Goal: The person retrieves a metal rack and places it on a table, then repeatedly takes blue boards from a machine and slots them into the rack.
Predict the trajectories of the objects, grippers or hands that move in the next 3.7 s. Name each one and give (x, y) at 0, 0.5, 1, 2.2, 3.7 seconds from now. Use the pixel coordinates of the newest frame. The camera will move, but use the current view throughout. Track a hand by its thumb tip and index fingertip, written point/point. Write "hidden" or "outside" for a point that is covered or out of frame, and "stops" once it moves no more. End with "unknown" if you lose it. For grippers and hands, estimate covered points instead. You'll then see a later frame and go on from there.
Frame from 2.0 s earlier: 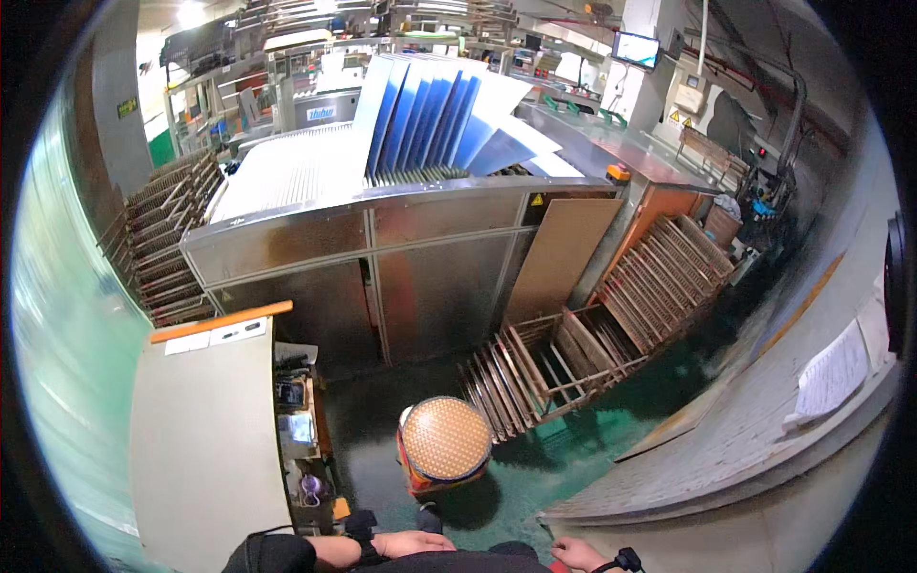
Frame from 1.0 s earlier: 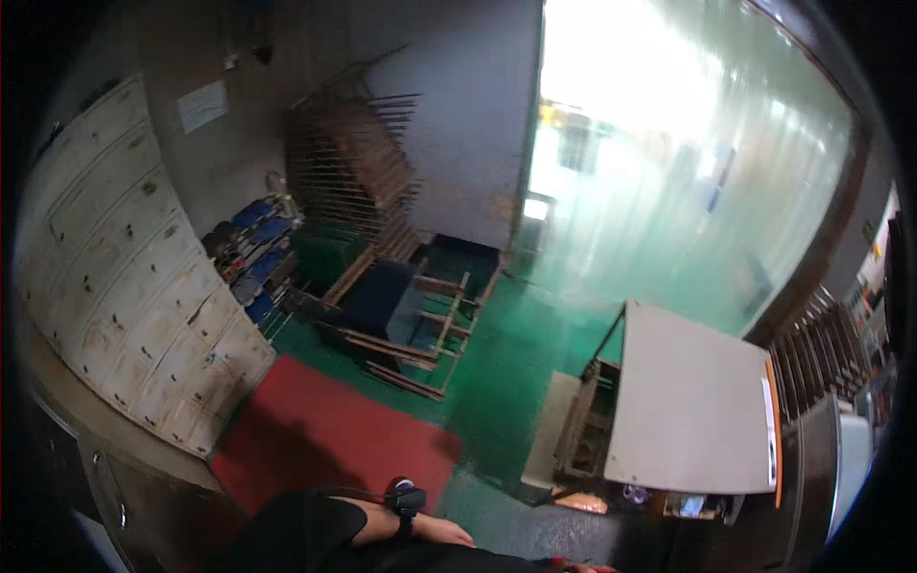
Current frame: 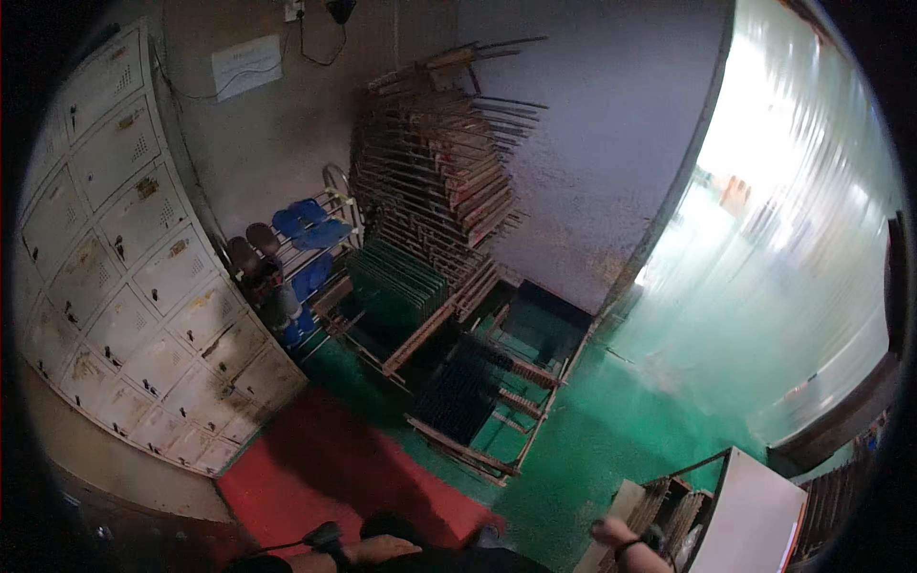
slotted metal rack: (427, 72) (427, 72) (427, 72) (441, 86) (628, 457)
left hand: (414, 552)/(421, 554) (312, 413)/(313, 419) (305, 271)/(307, 277) (365, 80)/(371, 77) (571, 287)/(552, 295)
right hand: (594, 530)/(596, 531) (509, 436)/(506, 426) (527, 279)/(529, 275) (461, 59)/(461, 57) (680, 565)/outside

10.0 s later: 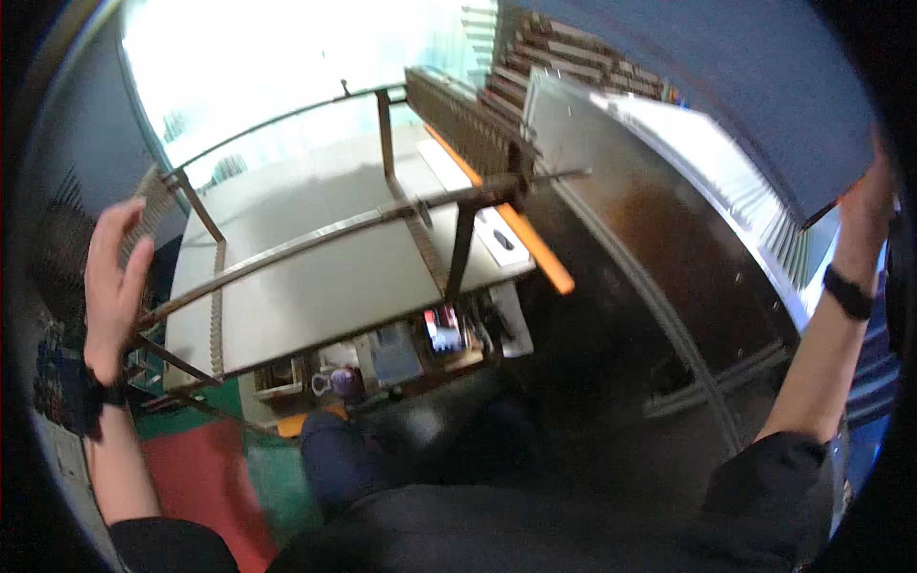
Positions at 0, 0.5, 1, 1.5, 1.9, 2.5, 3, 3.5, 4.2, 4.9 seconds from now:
slotted metal rack: (337, 222) (279, 237) stops
pair of blue boards: (745, 79) outside (238, 51) (285, 72) (207, 55) hidden (261, 212) (272, 210) (249, 212) (256, 220)

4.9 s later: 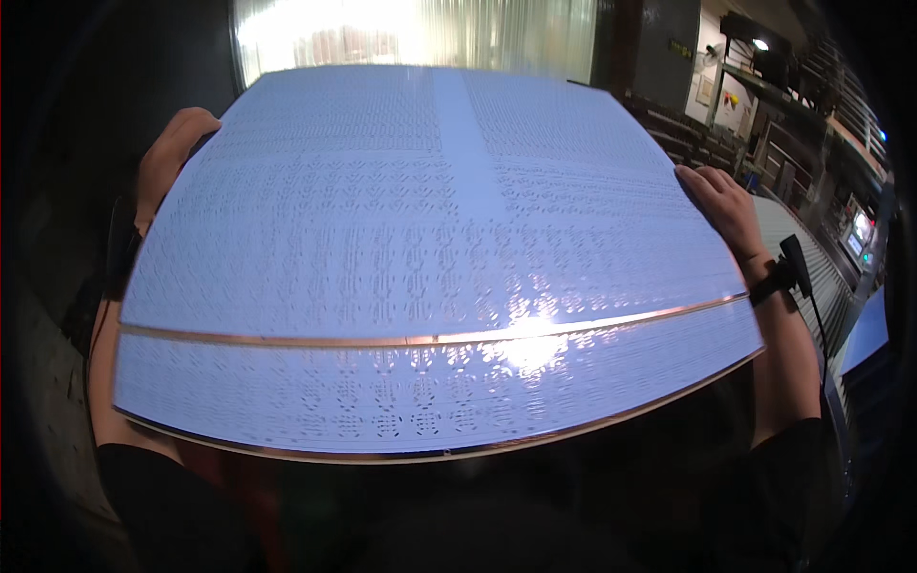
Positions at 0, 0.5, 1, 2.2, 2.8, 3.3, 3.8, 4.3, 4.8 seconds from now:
pair of blue boards: (451, 236) (444, 43) (425, 100) (402, 92) (406, 85) (415, 87) (391, 88) (382, 93) (373, 98)
left hand: (219, 143)/(213, 127) (208, 76)/(216, 74) (272, 78)/(280, 82) (253, 125)/(258, 124) (249, 129)/(255, 129) (247, 130)/(256, 130) (271, 123)/(270, 120) (271, 119)/(267, 111) (265, 121)/(263, 113)
right hand: (693, 193)/(682, 164) (724, 72)/(706, 64) unknown

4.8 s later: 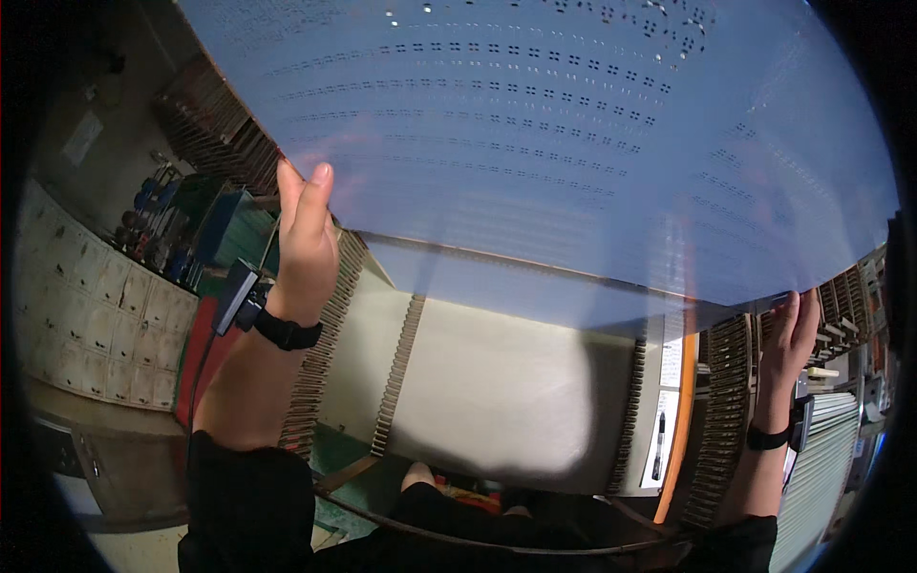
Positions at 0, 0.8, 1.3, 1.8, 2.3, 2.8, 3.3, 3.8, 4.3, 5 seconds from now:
slotted metal rack: (516, 401) (516, 401) (530, 387) (540, 346) (525, 359) (515, 353) (508, 356) (510, 354) (506, 354) (523, 354)
pair of blue boards: (552, 158) (624, 274) (563, 251) (597, 330) (586, 303) (543, 305) (519, 277) (530, 303) (520, 294) (543, 304)
left hand: (317, 169)/(318, 127) (288, 167)/(295, 149) (344, 235)/(333, 194) (238, 218)/(223, 177) (216, 224)/(215, 185) (210, 229)/(228, 193) (212, 239)/(236, 219) (231, 250)/(237, 233) (240, 247)/(247, 230) (257, 272)/(259, 252)
right hand: (794, 294)/(800, 275) (785, 294)/(810, 270) (747, 356)/(740, 345) (761, 381)/(772, 352) (773, 358)/(815, 327) (760, 376)/(776, 359) (767, 375)/(779, 354) (772, 378)/(777, 360) (775, 379)/(779, 361) (772, 397)/(784, 370)

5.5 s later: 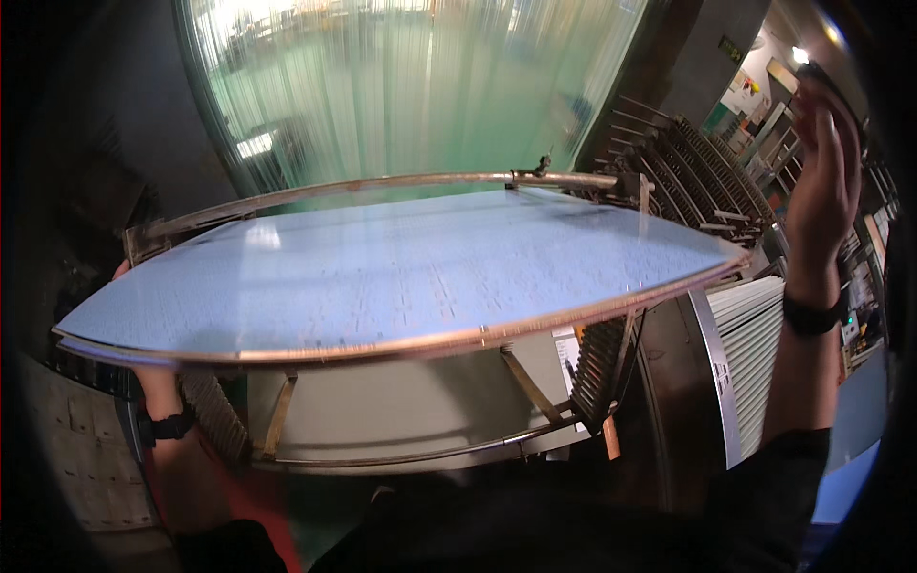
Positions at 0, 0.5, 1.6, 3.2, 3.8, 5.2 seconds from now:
slotted metal rack: (401, 344) hidden (377, 331) (451, 309) stops
pair of blue boards: (401, 276) hidden (363, 253) (426, 194) (418, 196) (471, 212)
right hand: (813, 118)/(795, 87) (563, 168)/(556, 160) (654, 259)/(639, 257) (512, 254)/(501, 250) (518, 250)/(505, 254) (713, 369)/(724, 360)

